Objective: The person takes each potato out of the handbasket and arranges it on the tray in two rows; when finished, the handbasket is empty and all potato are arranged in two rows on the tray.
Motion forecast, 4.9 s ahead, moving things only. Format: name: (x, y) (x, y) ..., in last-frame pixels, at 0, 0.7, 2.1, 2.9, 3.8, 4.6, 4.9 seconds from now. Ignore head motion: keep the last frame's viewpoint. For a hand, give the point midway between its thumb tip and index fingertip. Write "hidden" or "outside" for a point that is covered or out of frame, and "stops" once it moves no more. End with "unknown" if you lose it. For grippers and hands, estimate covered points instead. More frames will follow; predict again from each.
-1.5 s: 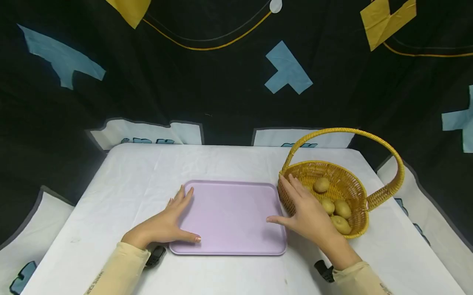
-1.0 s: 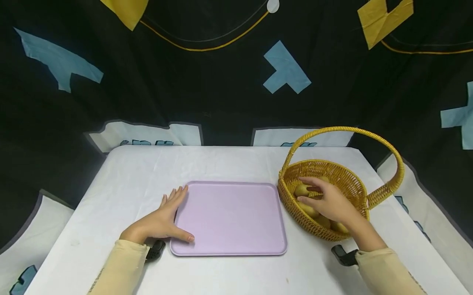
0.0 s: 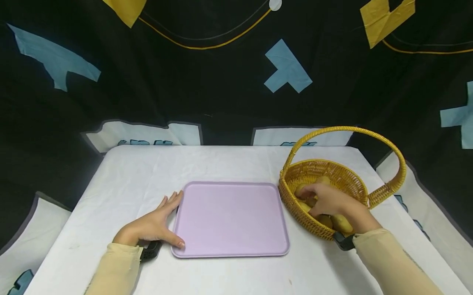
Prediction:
oblong pale yellow potato: (305, 206) (304, 203) (300, 187) (256, 192) (206, 191) (194, 193) (194, 193)
right hand: (297, 204) (298, 203) (290, 188) (244, 193) (196, 193) (185, 194) (184, 194)

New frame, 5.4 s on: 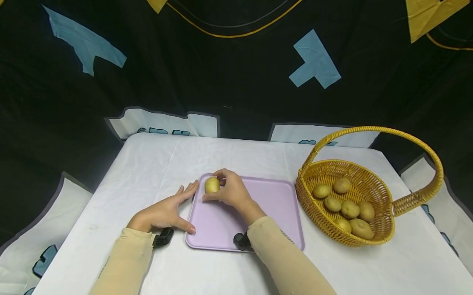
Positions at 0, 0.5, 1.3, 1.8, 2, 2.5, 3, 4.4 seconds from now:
right hand: (203, 186) (213, 188) (262, 198) (305, 191) (314, 188) (315, 186) (308, 189) (308, 189)

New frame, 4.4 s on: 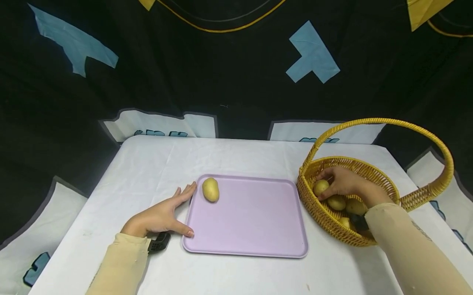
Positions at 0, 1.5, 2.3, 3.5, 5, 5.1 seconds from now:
small yellow potato: (321, 188) (263, 184) (232, 190) stops
right hand: (310, 188) (254, 184) (223, 192) (232, 192) (345, 191) (347, 186)

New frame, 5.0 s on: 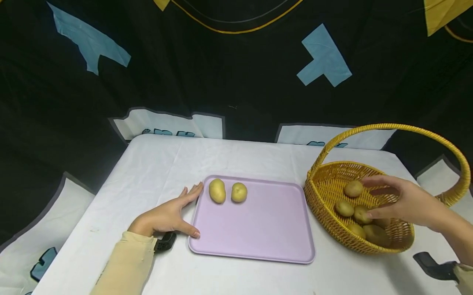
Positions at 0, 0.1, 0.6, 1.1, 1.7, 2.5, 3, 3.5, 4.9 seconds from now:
brownish oval potato: (353, 188) (353, 188) (353, 188) (352, 188) (351, 187) (336, 181) (285, 187) (265, 189) (259, 195)
right hand: (355, 196) (357, 192) (342, 188) (339, 189) (337, 185) (326, 179) (276, 186) (256, 186) (250, 193)

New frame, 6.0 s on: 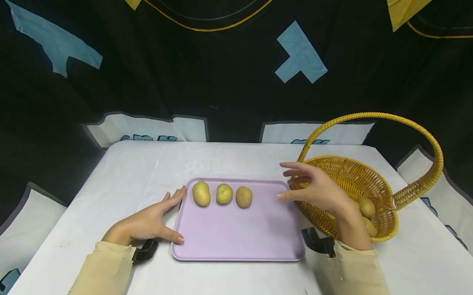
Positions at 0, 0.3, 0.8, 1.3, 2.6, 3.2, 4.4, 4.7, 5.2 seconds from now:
small round potato: (330, 201) (330, 201) (330, 201) (321, 198) (311, 177) (270, 191) (263, 199) stops
right hand: (272, 181) (301, 183) (316, 197) (314, 202) (300, 179) (261, 192) (257, 198) (258, 195) (270, 187)

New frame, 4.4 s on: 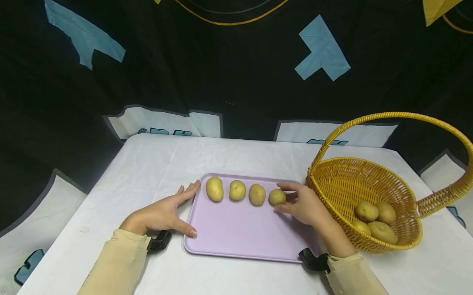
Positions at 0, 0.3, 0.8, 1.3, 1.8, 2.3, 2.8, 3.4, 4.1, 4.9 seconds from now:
round yellow potato: (367, 211) (367, 211) (367, 211) (367, 211) (367, 211) (367, 211) (367, 211) (357, 209) (358, 197) (338, 180)
right hand: (270, 196) (272, 193) (285, 186) (293, 187) (306, 185) (335, 192) (352, 205) (348, 210) (346, 199) (327, 178)

